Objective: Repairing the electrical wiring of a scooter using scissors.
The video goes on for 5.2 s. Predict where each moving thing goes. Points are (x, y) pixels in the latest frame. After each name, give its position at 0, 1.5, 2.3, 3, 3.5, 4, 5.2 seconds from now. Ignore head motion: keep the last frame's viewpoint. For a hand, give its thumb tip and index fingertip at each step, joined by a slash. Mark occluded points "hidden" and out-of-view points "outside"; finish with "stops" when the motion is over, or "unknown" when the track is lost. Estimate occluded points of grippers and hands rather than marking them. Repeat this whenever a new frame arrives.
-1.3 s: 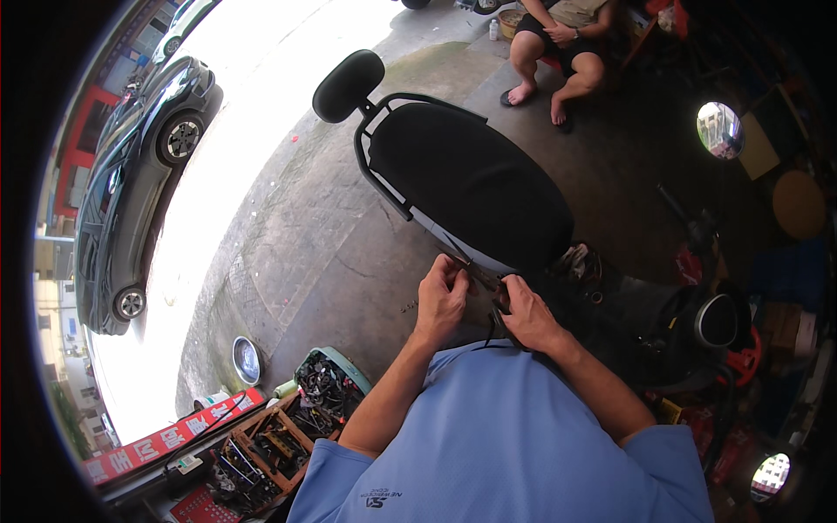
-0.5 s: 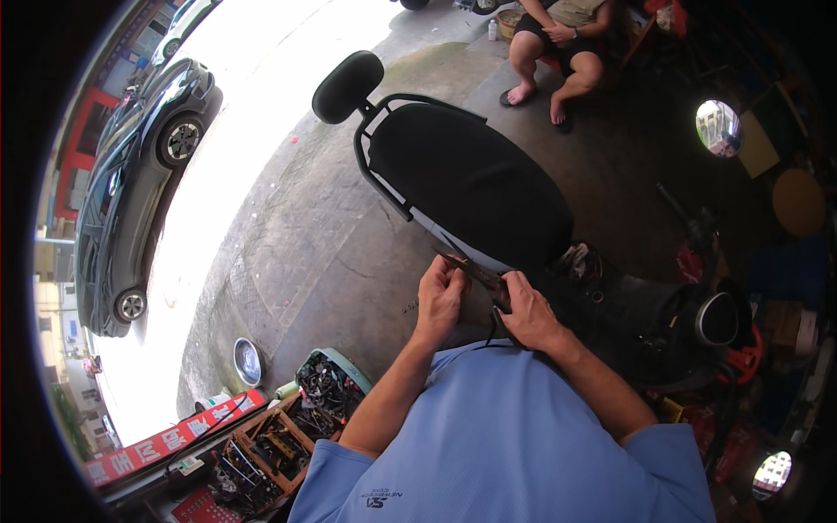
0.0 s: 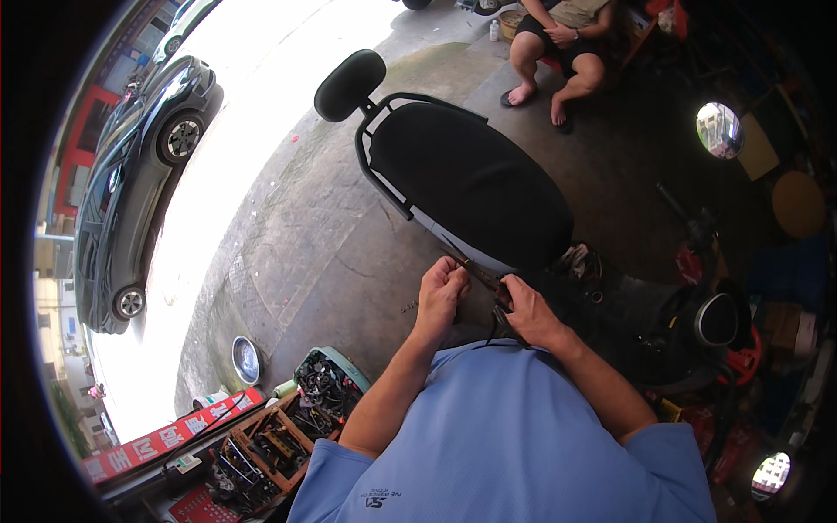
large metal scissors: (487, 278) (487, 279) (489, 281) (489, 279) (490, 286) (510, 279) (510, 212)
short wire with connector: (462, 265) (460, 271) (463, 272) (461, 269) (465, 273) (448, 291) (354, 307)
left hand: (465, 268)/(468, 270) (465, 270)/(469, 271) (465, 270)/(466, 275) (467, 267)/(470, 270) (463, 266)/(466, 273) (445, 281)/(451, 288) (339, 303)/(344, 301)
right hand: (494, 308)/(503, 294) (497, 309)/(506, 295) (499, 308)/(507, 290) (499, 306)/(507, 290) (495, 319)/(492, 308) (519, 298)/(527, 284) (368, 327)/(368, 319)

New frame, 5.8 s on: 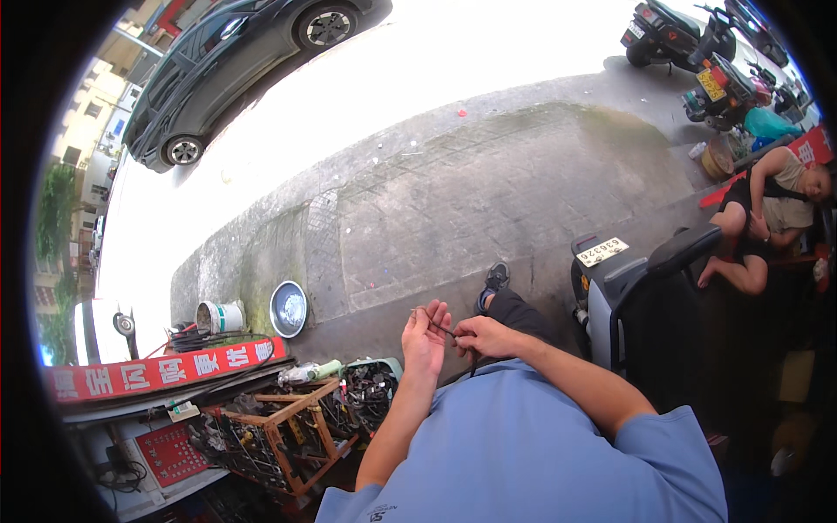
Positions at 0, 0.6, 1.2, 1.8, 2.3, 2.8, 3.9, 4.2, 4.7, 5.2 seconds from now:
short wire with connector: (441, 327) (498, 148) (582, 117) (685, 169) (749, 237) (772, 330) (734, 459) (728, 460) (722, 467) (717, 476)
left hand: (418, 309)/(424, 308) (488, 141)/(490, 141) (578, 113)/(575, 114) (690, 161)/(683, 160) (752, 233)/(750, 232) (772, 329)/(770, 327) (734, 461)/(734, 460) (730, 460)/(729, 459) (724, 466)/(724, 464) (718, 476)/(717, 474)
right hand: (460, 342)/(456, 343) (506, 158)/(504, 168) (591, 115)/(584, 120) (688, 175)/(681, 171) (748, 245)/(742, 241) (774, 331)/(771, 326) (736, 456)/(734, 453) (731, 457)/(730, 454) (726, 463)/(726, 461) (720, 472)/(724, 466)

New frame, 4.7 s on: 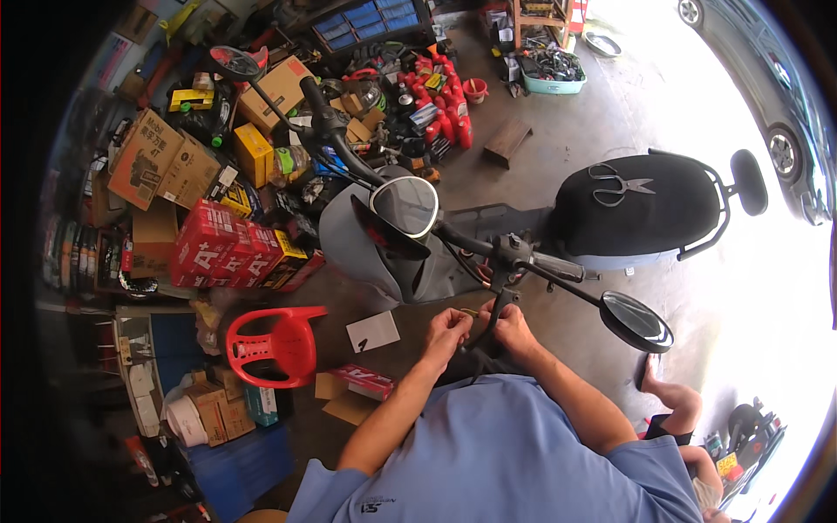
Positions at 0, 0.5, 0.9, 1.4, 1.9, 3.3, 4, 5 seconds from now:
short wire with connector: (472, 312) (471, 291) (459, 288) (465, 275) (463, 272) (462, 267) (459, 263) (453, 263)
left hand: (471, 318)/(469, 321) (467, 296)/(467, 298) (457, 283)/(458, 285) (461, 254)/(465, 256) (460, 257)/(463, 259) (461, 261)/(462, 264) (457, 260)/(460, 263) (453, 259)/(455, 264)
right hand: (484, 314)/(484, 319) (483, 291)/(489, 303) (492, 285)/(497, 293) (482, 281)/(489, 288) (476, 274)/(469, 268) (474, 267)/(476, 269) (467, 263)/(466, 258) (459, 261)/(461, 252)

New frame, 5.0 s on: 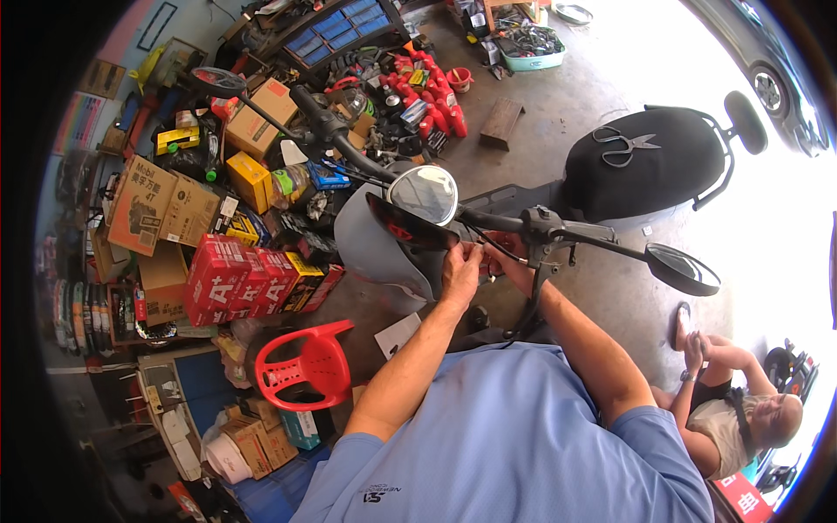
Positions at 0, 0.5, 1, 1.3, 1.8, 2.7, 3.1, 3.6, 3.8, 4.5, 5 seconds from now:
short wire with connector: (480, 248) (478, 249) (477, 251) (485, 250) (478, 252) (492, 254) (503, 272) (490, 249) stops
left hand: (479, 244)/(481, 249) (478, 244)/(480, 249) (477, 245)/(477, 251) (478, 243)/(481, 248) (473, 249)/(473, 256) (492, 257)/(490, 262) (499, 268)/(494, 272) (485, 249)/(490, 258) (479, 247)/(483, 261) (476, 244)/(475, 249) (472, 245)/(470, 248)
right hand: (486, 245)/(486, 236) (489, 237)/(486, 238) (493, 225)/(488, 230) (494, 223)/(491, 227) (546, 252)/(540, 251) (444, 175)/(441, 178) (447, 192)/(445, 189) (476, 136)/(481, 130) (497, 212)/(492, 209) (506, 240)/(501, 244) (493, 239)/(487, 238)

